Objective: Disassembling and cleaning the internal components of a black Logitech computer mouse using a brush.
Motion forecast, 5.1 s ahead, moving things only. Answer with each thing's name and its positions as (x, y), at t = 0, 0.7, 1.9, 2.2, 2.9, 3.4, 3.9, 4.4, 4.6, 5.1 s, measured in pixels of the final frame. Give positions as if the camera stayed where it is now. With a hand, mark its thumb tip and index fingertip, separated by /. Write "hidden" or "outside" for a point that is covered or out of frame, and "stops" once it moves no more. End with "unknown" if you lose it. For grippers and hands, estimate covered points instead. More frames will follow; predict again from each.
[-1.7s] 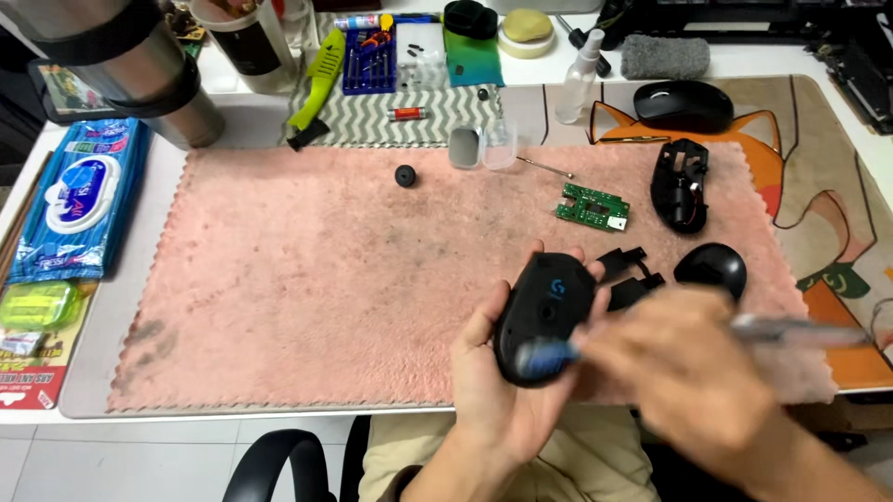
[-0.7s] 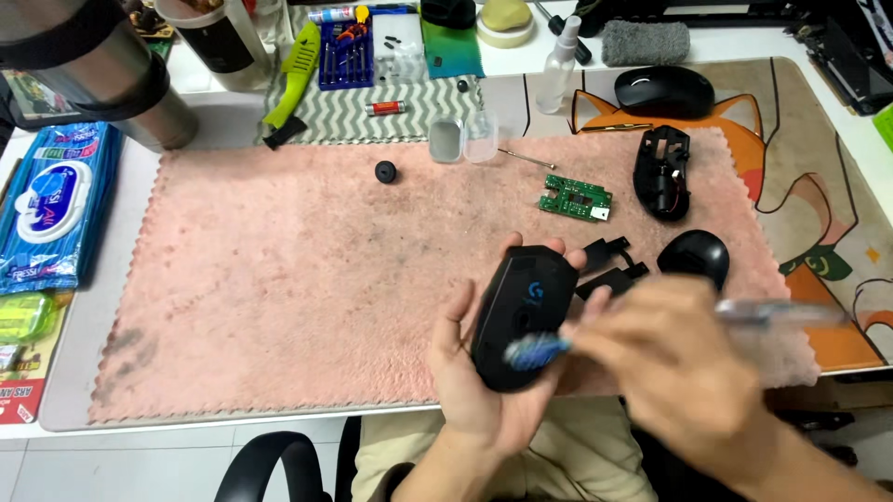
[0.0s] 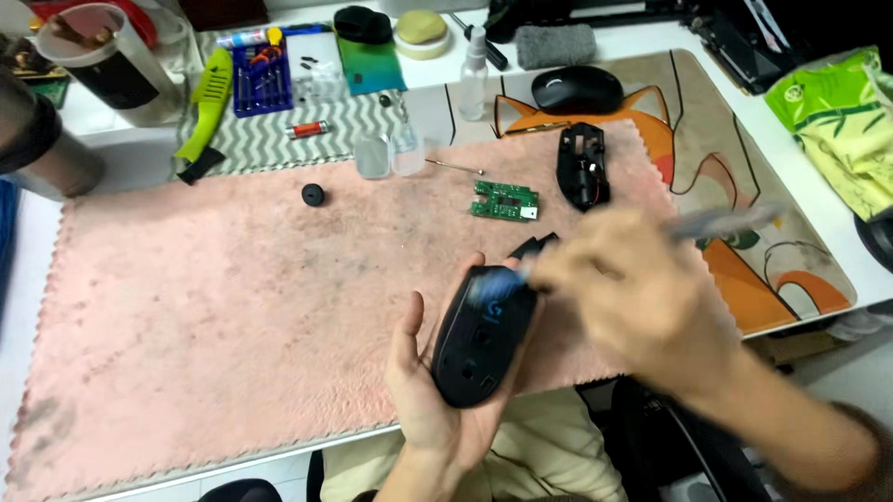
black mouse bottom shell: (483, 336) (486, 340) (485, 333) (480, 339) (461, 341) (455, 328) (459, 335) (396, 271) (408, 272) (409, 297)
blue and silver toothbrush: (628, 247) (612, 279) (607, 325) (607, 300) (591, 293) (576, 299) (570, 324) (618, 350) (646, 345) (737, 250)
left hand: (415, 298)/(481, 261) (406, 298)/(489, 260) (356, 375)/(505, 282) (348, 404)/(498, 284) (324, 341)/(442, 273) (343, 325)/(420, 262) (391, 318)/(440, 267) (431, 276)/(393, 210) (452, 276)/(406, 209) (341, 272)/(331, 259)
right hand: (566, 277)/(531, 269) (541, 330)/(509, 314) (547, 359)/(499, 342) (556, 340)/(510, 317) (529, 295)/(522, 272) (507, 308)/(495, 295) (500, 353)/(480, 333) (563, 363)/(547, 350) (581, 362)/(568, 349) (717, 244)/(722, 228)

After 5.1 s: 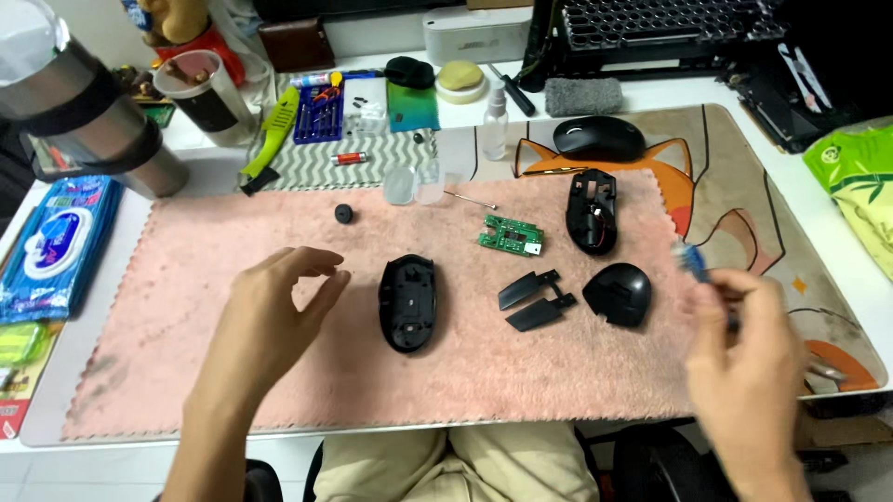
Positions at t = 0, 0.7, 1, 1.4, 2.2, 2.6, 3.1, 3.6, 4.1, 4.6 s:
blue and silver toothbrush: (719, 303) (731, 240) (756, 280) (744, 293) stops
green and orange circuit board: (511, 236) (514, 235) (474, 209) (310, 258) (294, 272) (287, 274) (292, 282) stops
black scroll wheel: (343, 213) (343, 213) (343, 213) (343, 213) (343, 213) (375, 175) (492, 237) (491, 235) (491, 233) (410, 241)
small USB receiver: hidden hidden hidden (490, 238) (490, 238) (490, 238) (490, 238) (483, 240) (477, 243) (401, 252)
left hand: (343, 278)/(339, 267) (511, 248)/(533, 205) (479, 239)/(484, 169) (301, 267)/(306, 238) (286, 290)/(255, 251) (274, 289)/(252, 252) (268, 290)/(263, 251) stops
right hand: (699, 294)/(708, 280) (714, 230)/(717, 221) (738, 266)/(739, 265) (561, 272)/(564, 240) (339, 236)/(325, 199) (367, 191)/(361, 175) (464, 223)/(469, 206) (440, 230)/(431, 207) (466, 256)/(462, 241) (390, 261)/(378, 251)

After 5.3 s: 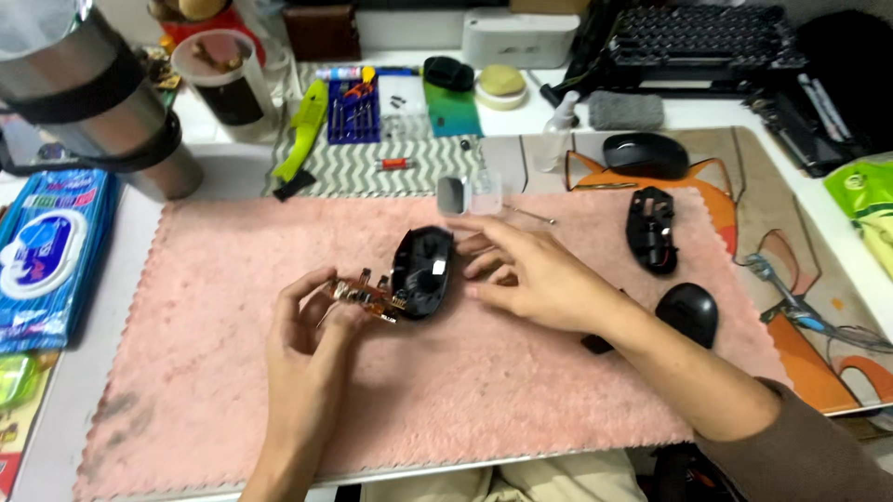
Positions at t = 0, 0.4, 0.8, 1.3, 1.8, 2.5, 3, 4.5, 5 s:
blue and silver toothbrush: (812, 319) (812, 319) (812, 319) (812, 319) (812, 319) (812, 319) (812, 319) (842, 313) (694, 334)
green and orange circuit board: (366, 297) (408, 328) (489, 376) (483, 389) (483, 389) (531, 380) (525, 390) (523, 366) (510, 363)
small clear spray bottle: (555, 134) (555, 134) (644, 222) (588, 441) (598, 406) (649, 426) (657, 396) (563, 160) (563, 160)
left hand: (354, 309)/(334, 276) (411, 360)/(362, 320) (497, 416)/(459, 355) (495, 480)/(457, 347) (479, 450)/(439, 364) (539, 415)/(531, 359) (499, 434)/(483, 376) (509, 323)/(559, 305) (442, 307)/(540, 295)
right hand: (473, 294)/(447, 224) (533, 143)/(594, 69) (640, 206)/(642, 152) (563, 437)/(554, 396) (591, 412)/(586, 364) (655, 416)/(641, 373) (655, 388)/(652, 344) (779, 314)/(812, 306) (636, 343)/(619, 335)

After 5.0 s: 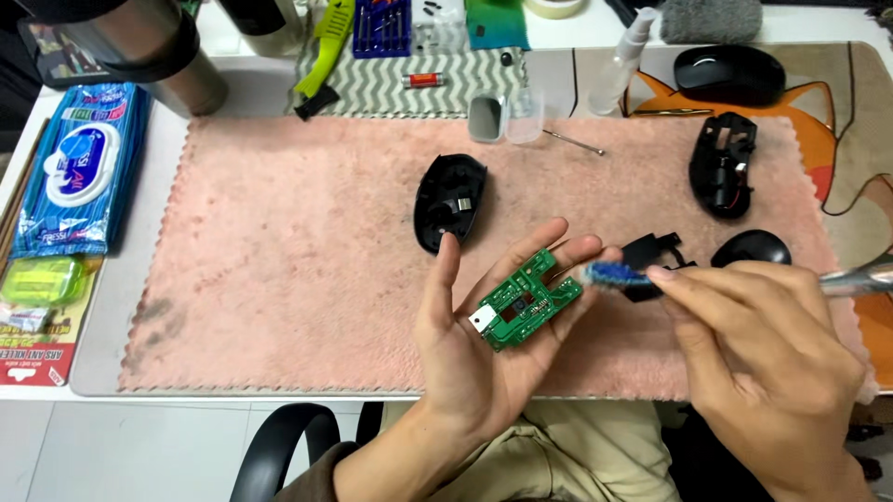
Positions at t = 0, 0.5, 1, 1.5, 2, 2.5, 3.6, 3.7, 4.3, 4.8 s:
blue and silver toothbrush: (754, 283) (717, 300) (656, 322) (702, 295) (661, 318) (660, 321) (693, 282) (664, 294) (672, 282) (704, 257)
left hand: (452, 233)/(567, 227) (456, 237)/(550, 245) (449, 244)/(538, 253) (452, 246)/(531, 247) (439, 263)/(544, 260) (460, 268)/(561, 267) (452, 260)/(575, 254) (453, 256)/(576, 255) (457, 247)/(582, 261) (460, 245)/(578, 261)
right hand: (677, 289)/(656, 278) (609, 297)/(610, 291) (556, 329)/(554, 318) (579, 307)/(582, 299) (560, 322)/(562, 313) (567, 317)/(559, 311) (583, 289)/(576, 286) (570, 306)/(561, 301) (582, 309)/(572, 303) (612, 294)/(591, 285)

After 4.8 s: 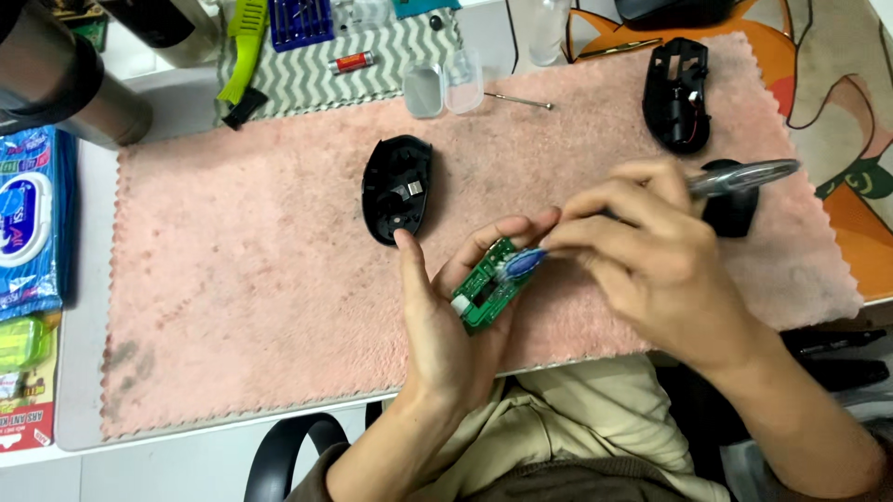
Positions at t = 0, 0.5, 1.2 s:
blue and silver toothbrush: (653, 199) (600, 239) (603, 243)
green and orange circuit board: (493, 284) (486, 283) (466, 279)
left hand: (400, 234)/(524, 228) (399, 233)/(522, 228) (372, 231)/(482, 220)
right hand: (566, 255)/(541, 251) (549, 282)/(519, 285) (540, 273)/(512, 281)

